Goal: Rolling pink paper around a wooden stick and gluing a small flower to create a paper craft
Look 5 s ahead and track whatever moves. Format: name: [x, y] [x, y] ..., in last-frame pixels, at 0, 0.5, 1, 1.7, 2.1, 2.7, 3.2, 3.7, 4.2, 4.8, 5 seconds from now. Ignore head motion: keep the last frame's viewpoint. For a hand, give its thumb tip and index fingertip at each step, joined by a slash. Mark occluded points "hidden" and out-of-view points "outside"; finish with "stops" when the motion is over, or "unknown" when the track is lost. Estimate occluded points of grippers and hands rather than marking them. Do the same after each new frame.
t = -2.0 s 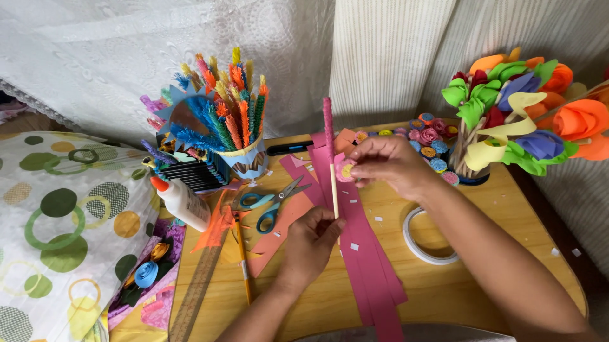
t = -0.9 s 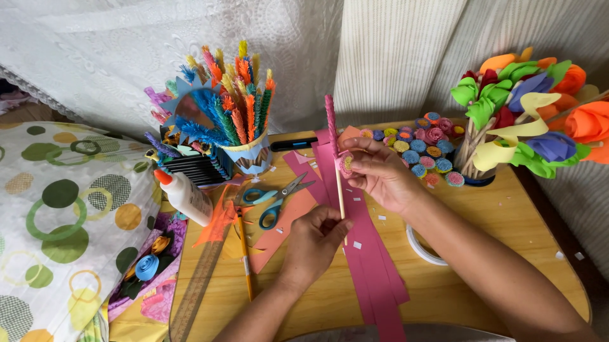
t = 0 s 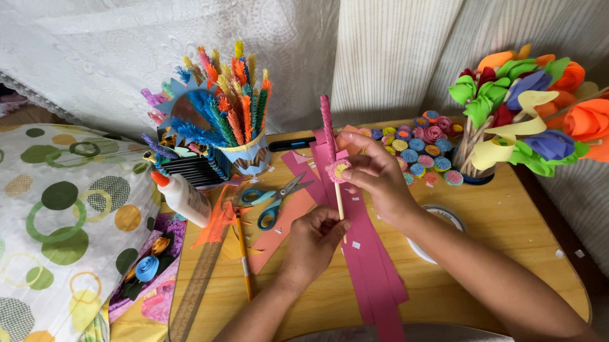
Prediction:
wooden stick wrapped in pink paper: [334, 167] [326, 179] [321, 185] [325, 183] [329, 182] [323, 180] [325, 182] [326, 182] [325, 181] [322, 178] [319, 178]
small pink and yellow paper flower: [340, 170] [331, 187] [326, 192] [330, 188] [337, 178] [383, 187] [387, 194] stops
left hand: [348, 222]/[343, 231] [338, 211]/[339, 207] [324, 204]/[331, 198] [332, 205]/[332, 199] [341, 215]/[339, 210] [333, 211]/[332, 209] [335, 213]/[336, 210] [335, 213]/[335, 210] [335, 211]/[340, 209] [332, 209]/[334, 207] [328, 206]/[330, 205]
right hand: [344, 174]/[342, 137] [335, 188]/[341, 143] [329, 196]/[333, 147] [330, 191]/[337, 140] [337, 177]/[335, 139] [383, 189]/[360, 158] [388, 192]/[358, 178] [362, 171]/[364, 169] [355, 170]/[365, 188] [346, 162]/[348, 183] [336, 181]/[336, 189]

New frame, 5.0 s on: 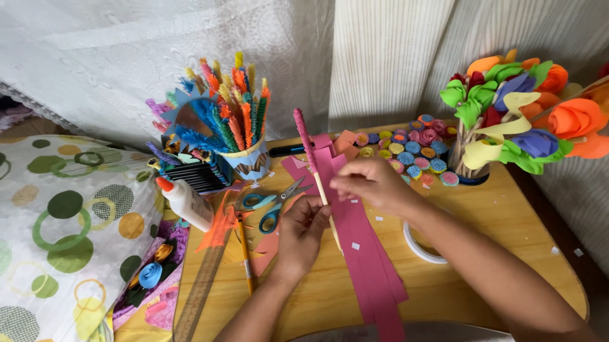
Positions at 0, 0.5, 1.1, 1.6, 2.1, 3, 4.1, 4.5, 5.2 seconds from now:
wooden stick wrapped in pink paper: [319, 181] [313, 178] [306, 74] [263, 82] [293, 122] [301, 118] [284, 84] [266, 75] [280, 74]
left hand: [328, 207]/[330, 207] [322, 204]/[327, 200] [313, 202]/[301, 184] [319, 207]/[308, 190] [290, 188]/[305, 185] [278, 186]/[269, 174] [243, 173]/[240, 128] [244, 174]/[239, 134] [256, 177]/[248, 134]
right hand: [335, 183]/[336, 191] [318, 187]/[340, 173] [295, 98]/[325, 83] [250, 113]/[279, 89] [289, 158]/[306, 132] [292, 139]/[309, 115] [278, 102]/[294, 71] [256, 98]/[273, 64] [269, 97]/[287, 58]

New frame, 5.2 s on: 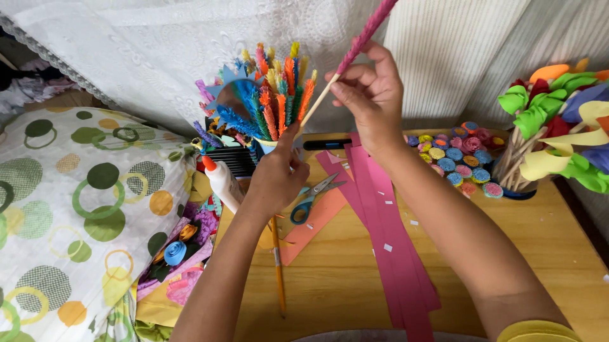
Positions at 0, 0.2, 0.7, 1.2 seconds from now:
wooden stick wrapped in pink paper: [346, 63] [339, 64] [338, 63] [310, 105]
left hand: [302, 166]/[297, 122] [302, 168]/[297, 122] [304, 171]/[297, 122] [309, 178]/[295, 124]
right hand: [332, 85]/[355, 47] [327, 86]/[348, 51] [325, 87]/[348, 51] [302, 120]/[319, 81]

